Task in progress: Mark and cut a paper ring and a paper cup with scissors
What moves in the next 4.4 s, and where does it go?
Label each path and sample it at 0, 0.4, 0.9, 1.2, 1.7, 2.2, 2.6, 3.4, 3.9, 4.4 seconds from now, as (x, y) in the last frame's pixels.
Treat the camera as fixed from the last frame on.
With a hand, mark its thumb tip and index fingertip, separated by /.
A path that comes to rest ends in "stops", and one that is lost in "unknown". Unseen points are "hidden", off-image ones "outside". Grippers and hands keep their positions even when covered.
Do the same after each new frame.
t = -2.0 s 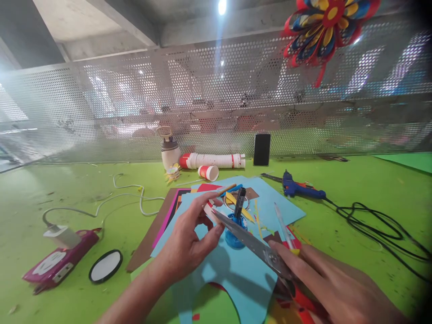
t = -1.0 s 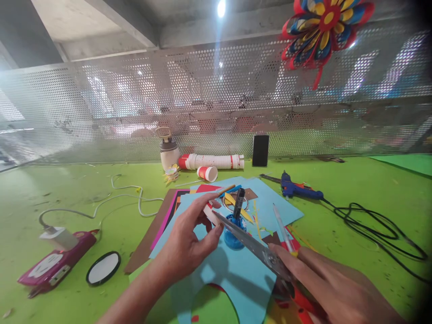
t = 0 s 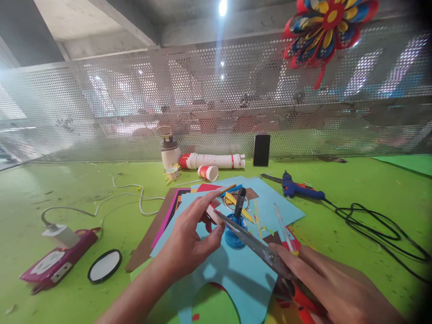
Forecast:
large scissors with red and yellow handles: (278, 265) (279, 265) (284, 265) (291, 256) (298, 250) (291, 253) (289, 252) (293, 245) (285, 258) (275, 255)
white and red paper ring (cup base): (213, 215) (213, 215) (213, 216) (213, 217) (207, 209) (205, 206) (204, 201) (207, 203) (208, 202) (205, 198)
left hand: (218, 225)/(224, 192) (218, 223)/(224, 191) (218, 224)/(224, 194) (220, 227)/(220, 194) (215, 217)/(208, 196) (215, 213)/(205, 197) (201, 200)/(204, 193) (217, 217)/(207, 187) (214, 209)/(211, 188) (214, 205)/(206, 181)
right hand: (299, 286)/(270, 251) (299, 285)/(271, 250) (290, 284)/(262, 253) (288, 262)/(266, 245) (289, 257)/(273, 236) (288, 263)/(275, 245) (288, 259)/(276, 242) (282, 249)/(272, 232) (281, 260)/(265, 245) (295, 272)/(266, 238)

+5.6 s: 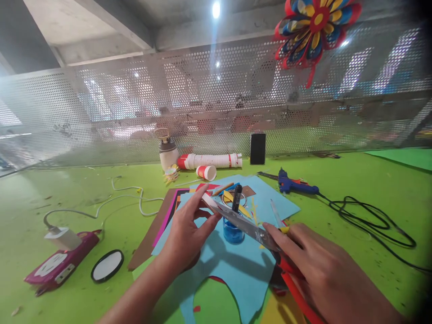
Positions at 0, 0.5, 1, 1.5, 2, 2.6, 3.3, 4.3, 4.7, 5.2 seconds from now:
large scissors with red and yellow handles: (270, 242) (271, 244) (271, 248) (270, 248) (270, 249) (271, 248) (271, 249) stops
right hand: (286, 250)/(265, 229) (288, 255)/(266, 231) (291, 258)/(268, 235) (292, 262)/(267, 235) (292, 263)/(267, 236) (290, 261)/(266, 235) (291, 262)/(266, 236) (291, 261)/(266, 236) (290, 263)/(263, 236) (289, 265)/(265, 237)

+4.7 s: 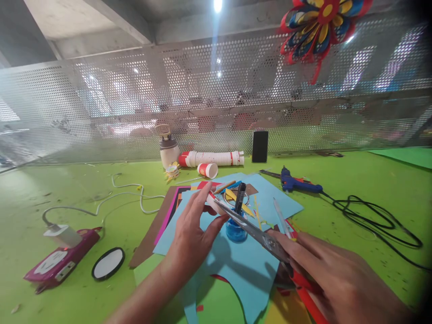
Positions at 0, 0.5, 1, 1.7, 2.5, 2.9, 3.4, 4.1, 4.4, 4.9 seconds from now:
large scissors with red and yellow handles: (277, 249) (278, 251) (277, 251) (278, 254) (290, 237) (303, 216) (300, 217) (300, 236) (289, 252) (289, 252)
white and red paper ring (cup base): (214, 202) (214, 203) (214, 203) (214, 204) (216, 205) (214, 202) (208, 201) (210, 210) (225, 221) (221, 220)
left hand: (222, 212)/(215, 183) (222, 212)/(216, 183) (220, 211)/(213, 183) (220, 211)/(213, 183) (224, 215)/(217, 194) (224, 213)/(212, 185) (216, 215)/(217, 183) (222, 226)/(217, 195) (238, 242)/(230, 201) (232, 242)/(226, 201)
right hand: (295, 264)/(269, 236) (295, 265)/(269, 237) (295, 264)/(268, 236) (298, 270)/(268, 242) (290, 249)/(272, 228) (292, 220)/(288, 204) (291, 213)/(293, 202) (291, 218)/(291, 209) (249, 237)/(240, 241) (234, 229)/(228, 230)

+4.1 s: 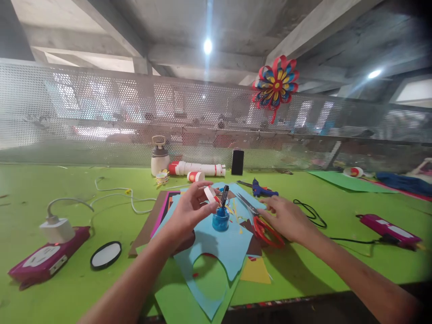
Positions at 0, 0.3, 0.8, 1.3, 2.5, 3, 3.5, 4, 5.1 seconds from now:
large scissors with red and yellow handles: (263, 221) (255, 214) stops
white and red paper ring (cup base): (210, 195) (219, 202) (218, 200) (219, 201) (200, 191) (201, 191) (204, 192) (205, 193) (209, 203)
left hand: (219, 203)/(213, 187) (228, 212)/(222, 191) (225, 211)/(221, 190) (225, 214)/(223, 189) (211, 191)/(201, 189) (212, 192)/(200, 188) (214, 195)/(203, 187) (208, 193)/(208, 184) (219, 209)/(214, 185)
right hand: (258, 209)/(258, 204) (236, 203)/(230, 209) (227, 203)/(222, 206) (231, 203)/(222, 202) (249, 185)/(248, 188) (247, 202)/(251, 209) (241, 210)/(249, 216) (247, 210)/(251, 213) (236, 204)/(231, 206)

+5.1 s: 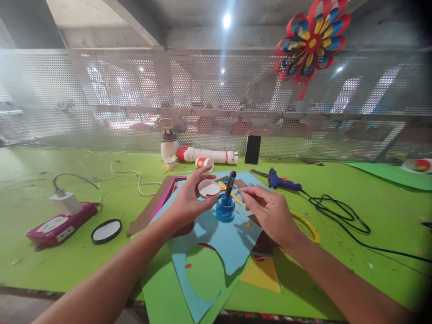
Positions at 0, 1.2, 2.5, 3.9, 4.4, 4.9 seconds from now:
white and red paper ring (cup base): (209, 189) (222, 204) (228, 205) (159, 163) (138, 202) (136, 205)
left hand: (220, 196)/(216, 169) (233, 216)/(231, 179) (236, 215)/(234, 200) (168, 162)/(167, 163) (144, 201)/(137, 194) (142, 203)/(140, 195)
right hand: (241, 193)/(235, 195) (223, 211)/(220, 196) (224, 216)/(225, 217) (229, 203)/(229, 205) (227, 206)/(227, 207) (230, 212)/(224, 217)

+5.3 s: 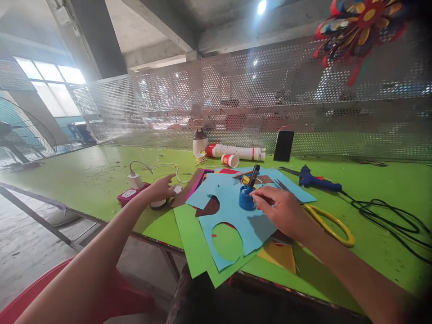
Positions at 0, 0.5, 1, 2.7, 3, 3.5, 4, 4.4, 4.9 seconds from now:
red and white paper cup: (230, 159) (230, 159) (230, 159) hidden (284, 133) (252, 185) (251, 182) (257, 188) (248, 178)
left hand: (179, 188)/(179, 181) (180, 187)/(180, 179) (180, 172)/(178, 167) (238, 187)/(239, 192) (232, 170)/(233, 179) (263, 209)/(260, 172) (255, 204)/(255, 168) (256, 212)/(262, 173) (245, 184)/(242, 166)

